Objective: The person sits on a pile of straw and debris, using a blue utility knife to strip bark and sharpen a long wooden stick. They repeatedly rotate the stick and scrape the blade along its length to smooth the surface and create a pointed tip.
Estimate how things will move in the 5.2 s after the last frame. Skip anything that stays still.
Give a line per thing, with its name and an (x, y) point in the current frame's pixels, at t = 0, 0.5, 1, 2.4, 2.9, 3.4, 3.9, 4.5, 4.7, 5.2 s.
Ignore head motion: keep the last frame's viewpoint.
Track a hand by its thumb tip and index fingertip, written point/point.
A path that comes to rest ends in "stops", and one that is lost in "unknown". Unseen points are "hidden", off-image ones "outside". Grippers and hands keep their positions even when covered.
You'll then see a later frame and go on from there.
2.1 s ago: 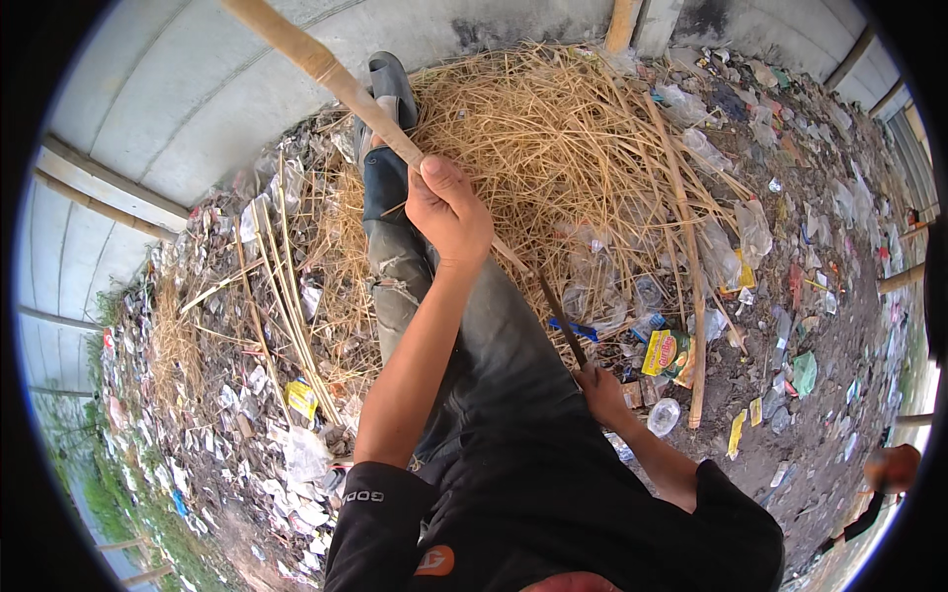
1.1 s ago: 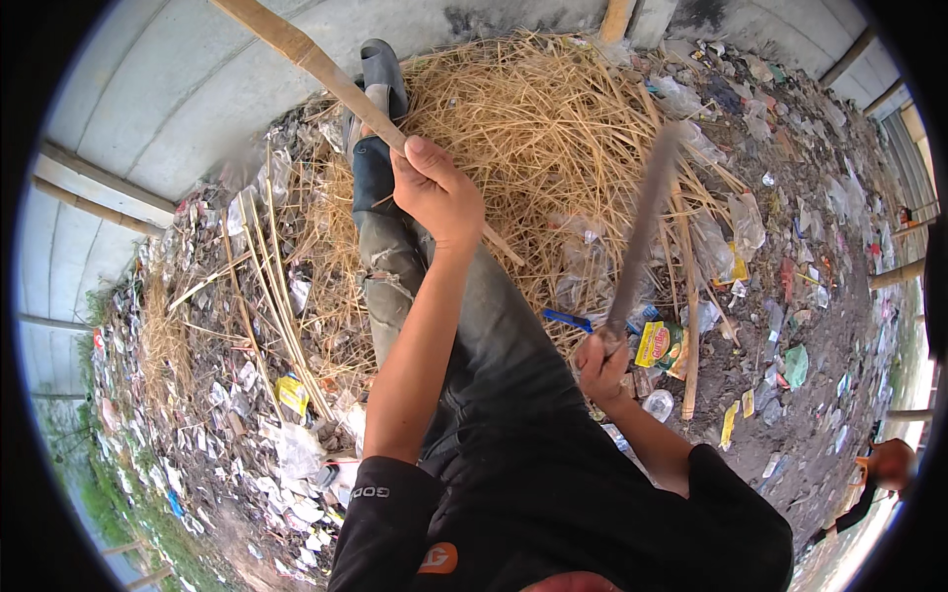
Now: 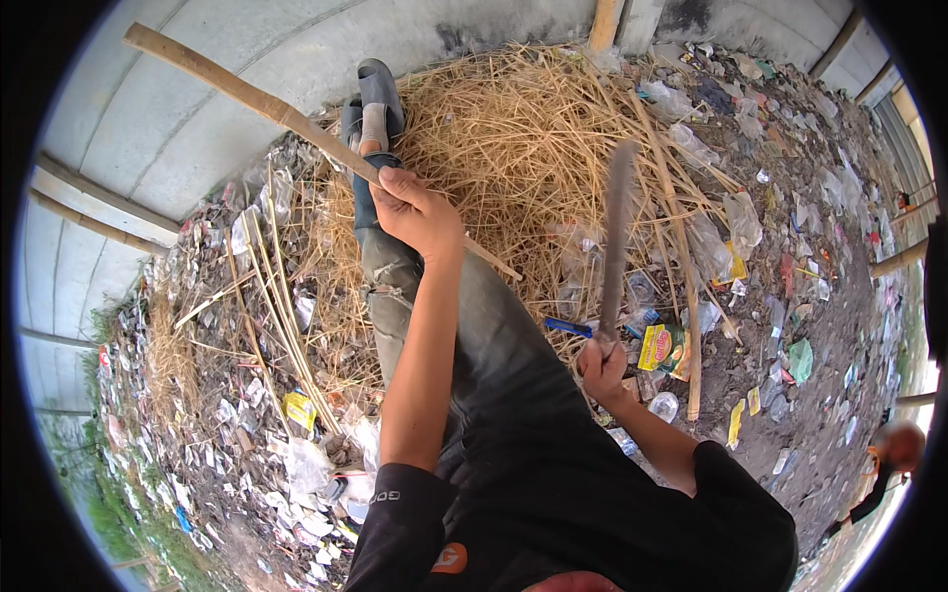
long bamboo stick: (355, 163) (289, 260) (257, 314) (409, 257) (435, 261) (437, 269) (419, 318) (412, 280) (387, 270) (298, 300)
dark machete: (615, 259) (586, 314) hidden (657, 285) stops
blue utility knife: (569, 327) (569, 327) (569, 327) (569, 327) (569, 327) (569, 327) (569, 327) (555, 337) (557, 339) (591, 280)
left hand: (381, 171)/(408, 180) (178, 271)/(226, 258) (147, 354)/(176, 335) (340, 371)/(381, 350) (420, 336)/(417, 312) (429, 335)/(423, 312) (415, 347)/(425, 341) (396, 309)/(432, 303) (376, 290)/(411, 283) (303, 356)/(339, 342)
right hand: (593, 341)/(589, 345) (599, 376)/(610, 376) (585, 317)/(599, 321) (459, 188)/(454, 192) (446, 199)/(440, 208) (429, 279)/(446, 291) (563, 314)/(569, 301) (573, 336)/(573, 332) (566, 345)/(571, 334) (593, 295)/(603, 286)

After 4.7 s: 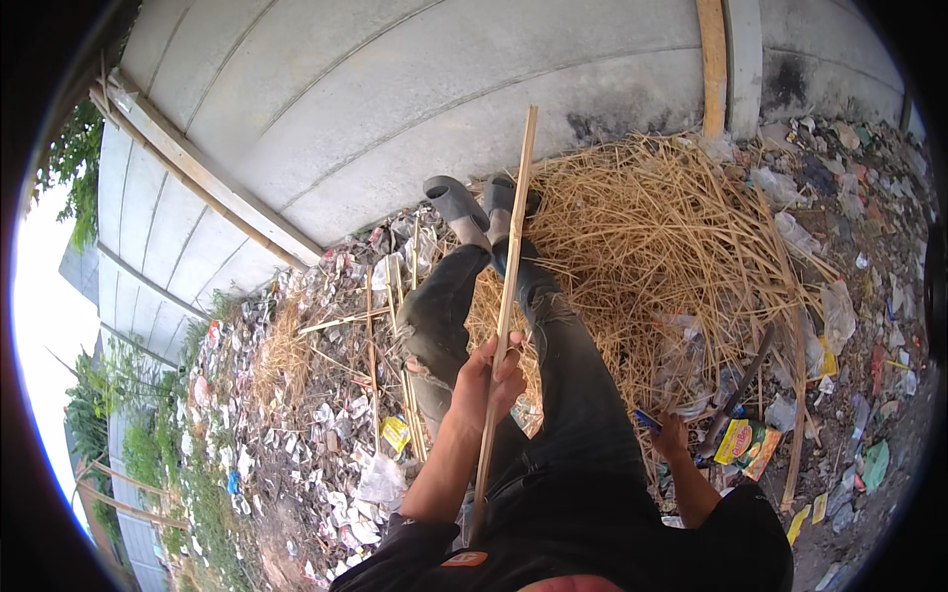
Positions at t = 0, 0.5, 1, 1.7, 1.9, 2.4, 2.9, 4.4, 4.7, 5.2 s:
long bamboo stick: (504, 323) (432, 329) (408, 342) (456, 248) (485, 253) (478, 264) (487, 289) (505, 298) (503, 301) (503, 307)
blue utility knife: (649, 422) (686, 369) (556, 153) (444, 155) (476, 183) (467, 188) (496, 187) (521, 239) (519, 239) (526, 244)
left hand: (493, 335)/(520, 336) (423, 370)/(454, 367) (405, 389)/(434, 377) (452, 282)/(471, 272) (477, 304)/(490, 292) (468, 333)/(479, 315) (469, 346)/(480, 322) (483, 351)/(494, 329) stops
right hand: (656, 429)/(663, 420) (688, 384)/(699, 376) (566, 157)/(582, 132) (449, 173)/(456, 180) (478, 205)/(481, 213) (475, 206)/(482, 217) (519, 185)/(521, 179) (520, 242)/(539, 265) (518, 248)/(539, 265) (522, 253)/(545, 268)

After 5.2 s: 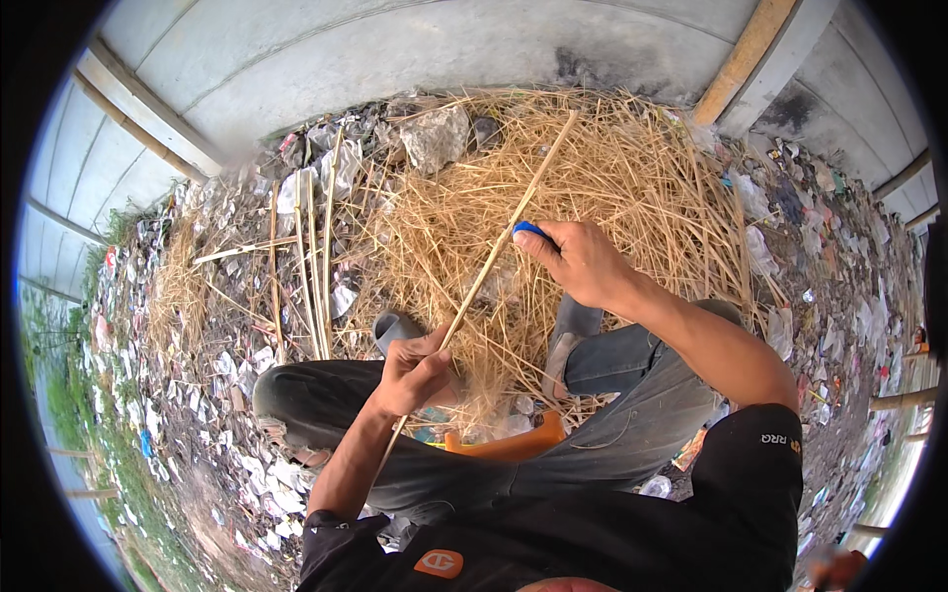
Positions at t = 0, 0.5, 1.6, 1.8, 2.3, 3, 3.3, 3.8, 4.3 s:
long bamboo stick: (470, 296) (456, 291) (461, 297) (451, 288) (460, 301) (459, 286) stops
blue utility knife: (538, 235) (548, 208) (517, 227) (489, 273) (556, 180) (514, 233) (500, 256) (494, 275) (510, 262)
left hand: (446, 354)/(459, 323) (439, 350)/(450, 322) (438, 344)/(457, 318) (425, 347)/(447, 317) (447, 356)/(450, 325) stops
right hand: (519, 238)/(538, 257) (517, 220)/(540, 246) (503, 245)/(528, 268) (484, 275)/(517, 294) (531, 181)/(558, 207) (499, 238)/(521, 257) (490, 261)/(509, 268) (478, 281)/(504, 301) (479, 279)/(512, 293)

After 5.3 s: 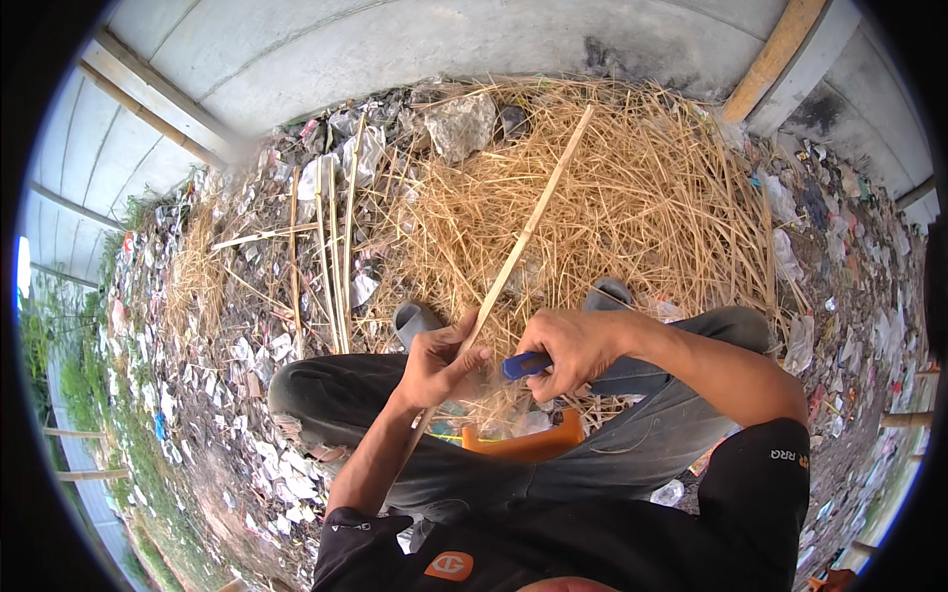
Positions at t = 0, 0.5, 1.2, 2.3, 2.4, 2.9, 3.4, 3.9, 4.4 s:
long bamboo stick: (492, 296) (469, 282) (542, 271) (501, 261) (505, 263) (511, 262) (506, 264) (504, 257) (496, 258)
blue utility knife: (529, 364) (582, 321) (631, 171) (548, 220) (579, 161) (595, 148) (574, 171) (568, 178) (529, 224)
left hand: (487, 354)/(479, 314) (462, 337)/(461, 304) (495, 380)/(501, 339) (471, 356)/(477, 321) (469, 361)/(474, 325) (472, 358)/(476, 322) (470, 355)/(479, 318) (465, 344)/(479, 314) (463, 339)/(482, 313)
right hand: (543, 390)/(562, 378) (578, 361)/(596, 348) (600, 146)/(615, 179) (537, 221)/(558, 228) (569, 164)/(590, 193) (577, 156)/(594, 187) (565, 175)/(582, 199) (552, 185)/(574, 208) (521, 233)/(546, 248)

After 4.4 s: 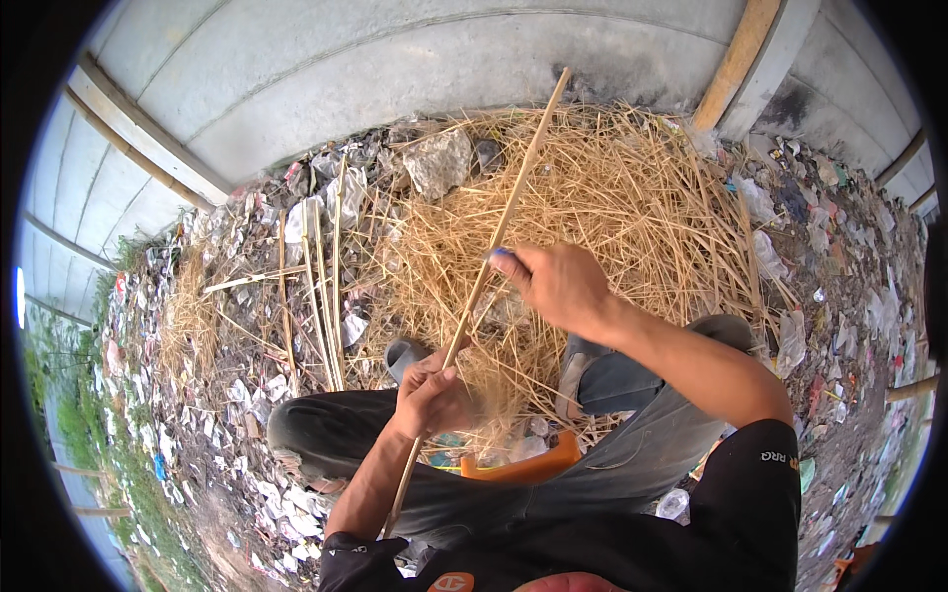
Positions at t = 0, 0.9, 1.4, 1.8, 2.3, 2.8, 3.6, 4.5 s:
long bamboo stick: (476, 292) (499, 295) (507, 305) (505, 310) (505, 311) (510, 303) stops
blue utility knife: (505, 256) (516, 264) (520, 265) (518, 269) (519, 271) (529, 258) stops
left hand: (449, 370)/(467, 345) (468, 389)/(467, 344) outside unknown
right hand: (497, 266)/(524, 278) (488, 265)/(515, 288) (496, 275)/(525, 296) (494, 282)/(526, 303) (495, 281)/(525, 301) (502, 265)/(531, 291) stops

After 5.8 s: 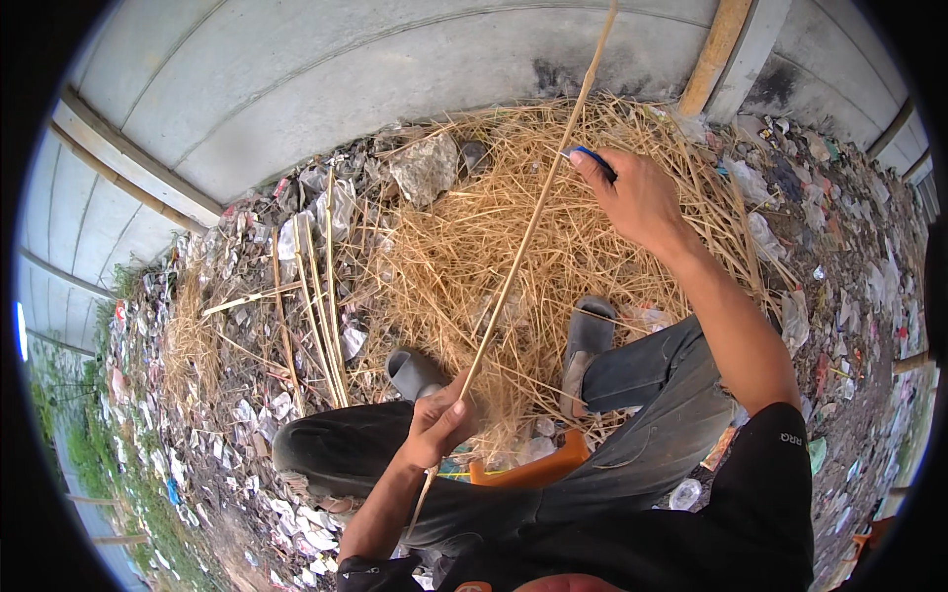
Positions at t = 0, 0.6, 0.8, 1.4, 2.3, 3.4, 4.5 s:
long bamboo stick: (518, 260) (520, 264) (492, 262) (495, 255) (472, 267) (515, 255) (474, 262)
blue utility knife: (595, 161) (606, 135) (516, 258) (550, 175) (483, 292) (575, 171) (506, 228)
left hand: (463, 404)/(475, 367) (465, 407)/(477, 368) (451, 394)/(466, 361) (454, 394)/(464, 358) (462, 377)/(460, 336) (469, 395)/(481, 364) (450, 378)/(460, 345)
right hand: (577, 160)/(601, 185) (581, 139)/(597, 173) (515, 241)/(546, 256) (528, 190)/(555, 214) (473, 302)/(504, 303) (562, 176)/(587, 200) (478, 279)/(514, 297)

